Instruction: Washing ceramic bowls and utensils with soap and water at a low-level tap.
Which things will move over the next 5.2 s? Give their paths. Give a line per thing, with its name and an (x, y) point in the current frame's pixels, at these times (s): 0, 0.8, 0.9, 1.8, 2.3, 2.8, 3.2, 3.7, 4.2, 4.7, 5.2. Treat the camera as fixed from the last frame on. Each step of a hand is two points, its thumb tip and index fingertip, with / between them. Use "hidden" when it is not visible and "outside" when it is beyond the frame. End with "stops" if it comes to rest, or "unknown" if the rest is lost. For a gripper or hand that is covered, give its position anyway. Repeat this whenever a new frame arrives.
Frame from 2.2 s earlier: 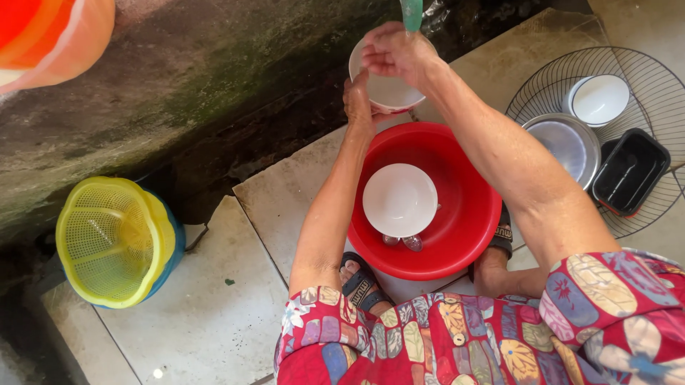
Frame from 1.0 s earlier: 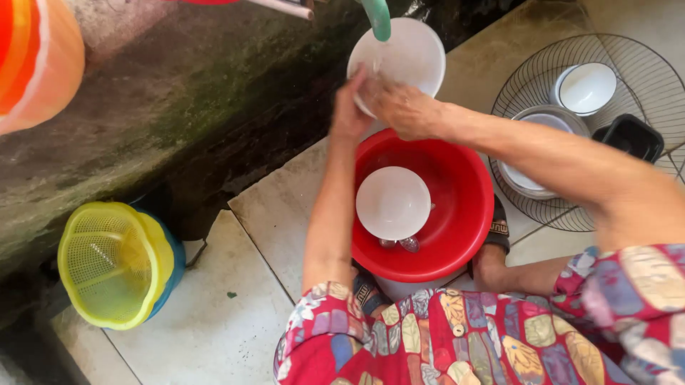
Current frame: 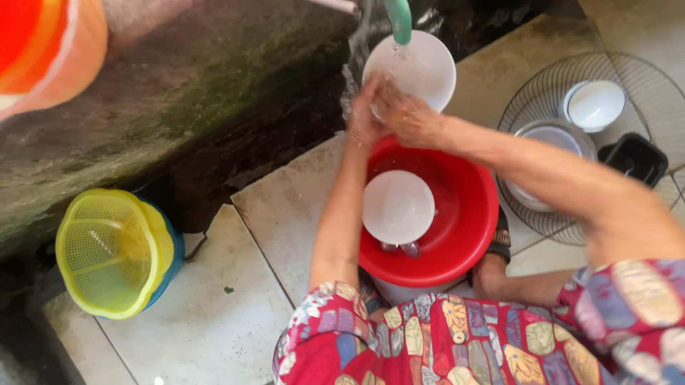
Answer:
medium white ceramic bowl: (410, 75) (393, 82) (402, 70) (388, 73) (387, 75) (383, 81) (384, 83) (375, 78) (414, 61) (384, 86) (396, 75)
left hand: (369, 82)/(379, 73) (361, 76)/(371, 66) (362, 72)/(379, 68) (357, 79)/(364, 74) (357, 81)/(365, 79) (358, 88)/(357, 85) (359, 90)/(358, 88) (364, 101)/(365, 95) (389, 69)/(380, 49) (371, 110)/(364, 100) (373, 106)/(366, 84)
right hand: (390, 124)/(375, 104) (407, 123)/(387, 106) (396, 121)/(373, 94) (419, 78)/(414, 43) (416, 89)/(408, 74) (411, 92)/(407, 82) (411, 92)/(407, 86) (401, 74)/(406, 48) (446, 60)/(442, 31) (418, 79)/(411, 60) (427, 68)/(417, 56)

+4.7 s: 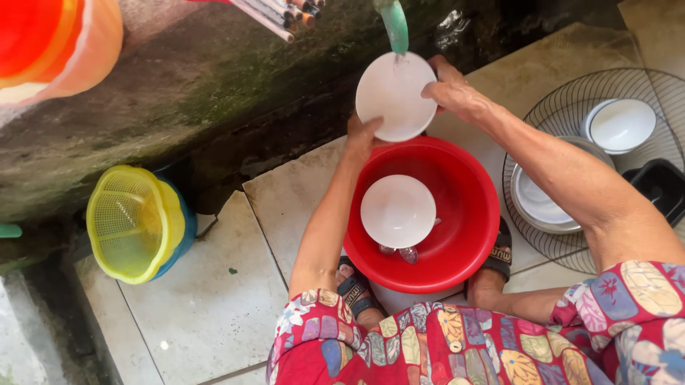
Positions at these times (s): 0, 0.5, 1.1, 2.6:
medium white ceramic bowl: (397, 96) (408, 87) (404, 82) (445, 168)
left hand: (382, 119)/(377, 108) (383, 115)/(379, 93) (378, 103)/(375, 93) (405, 68)/(414, 78)
right hand: (430, 92)/(426, 72) (439, 82)/(431, 68) (426, 84)/(428, 70) (468, 145)/(464, 137)

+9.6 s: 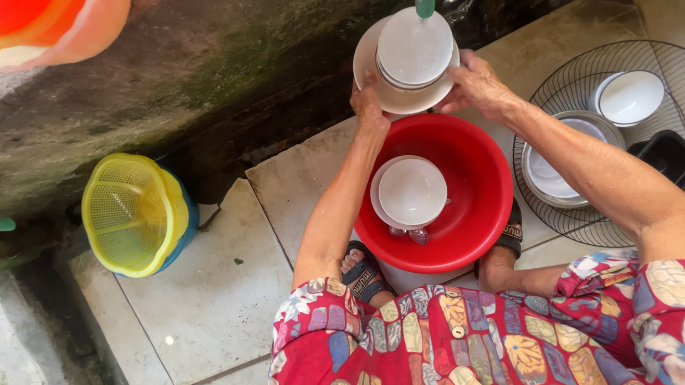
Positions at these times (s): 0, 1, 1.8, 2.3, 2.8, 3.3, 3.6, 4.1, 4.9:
wide shallow cream dish: (406, 65) (415, 62) (416, 66) (420, 68) (420, 67) (412, 68) stops
small blue-rimmed bowl: (415, 45) (422, 38) (422, 41) (427, 45) (433, 38) (445, 35) (437, 42) (436, 31) (437, 44)
left hand: (366, 72)/(366, 68) (377, 70)/(379, 67) (383, 70)/(385, 67) (384, 70)/(388, 69) (385, 70)/(388, 70) (376, 72)/(380, 70) (375, 68)/(381, 69) (378, 68)/(381, 66) (380, 68)/(379, 62)
right hand: (450, 69)/(446, 56) (402, 76)/(402, 49) (423, 40)/(429, 59) (467, 26)/(444, 20) (441, 51)/(435, 21) (443, 66)/(439, 66) (444, 69)/(436, 76) (447, 59)/(441, 66) (448, 66)/(453, 70)

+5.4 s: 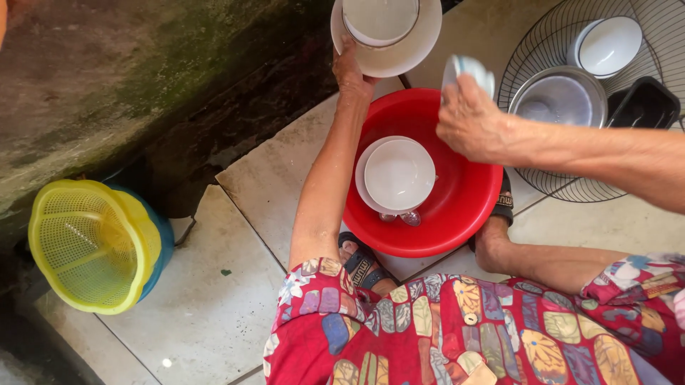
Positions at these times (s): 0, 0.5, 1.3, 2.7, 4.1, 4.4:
wide shallow cream dish: (385, 27) (387, 28) (377, 40) (383, 43) (382, 32) (373, 36)
small blue-rimmed bowl: (469, 81) (444, 174) (447, 158) stops
small plain white bowl: (380, 11) (383, 13) (382, 31) (381, 24) (394, 13) (426, 39)
left hand: (345, 37)/(347, 32) (345, 37)/(347, 33) (345, 32)/(343, 25) (353, 50)/(353, 39) (343, 31)/(347, 28) (341, 27)/(341, 22)
right hand: (459, 124)/(464, 126) (461, 182)/(462, 183) (414, 45)/(407, 42) outside (415, 18)/(413, 10) (467, 3)/(462, 15)

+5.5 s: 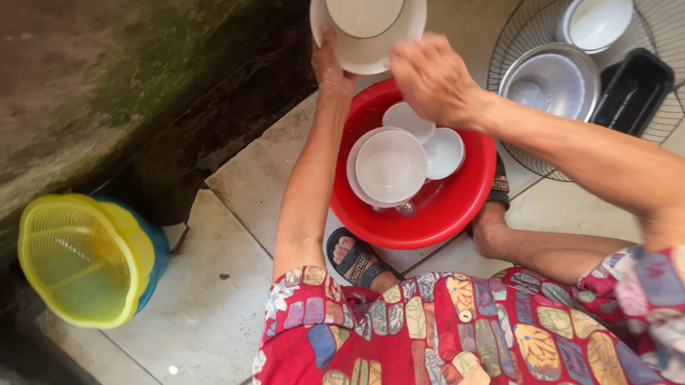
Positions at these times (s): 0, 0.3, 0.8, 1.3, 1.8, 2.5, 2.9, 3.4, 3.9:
wide shallow cream dish: (368, 21) (362, 20) (364, 21) (367, 31) (368, 36) (364, 25) (362, 25) (362, 25) (354, 32)
small floral-patterned bowl: (364, 7) outside outside (359, 8) (353, 4) outside outside (359, 6) (389, 37)
left hand: (325, 27)/(325, 25) (319, 34)/(325, 28) (326, 41)/(323, 28) (333, 40)/(331, 27) (338, 36)/(333, 22) (322, 32)/(327, 26) (321, 30)/(325, 23) (323, 24)/(327, 16) (325, 23)/(327, 12)
right hand: (397, 69)/(391, 59) (362, 39)/(365, 38) (380, 36)/(376, 32) outside outside (391, 23)/(388, 20) (385, 19)/(379, 15) (389, 20)/(385, 17) (419, 31)/(406, 26)

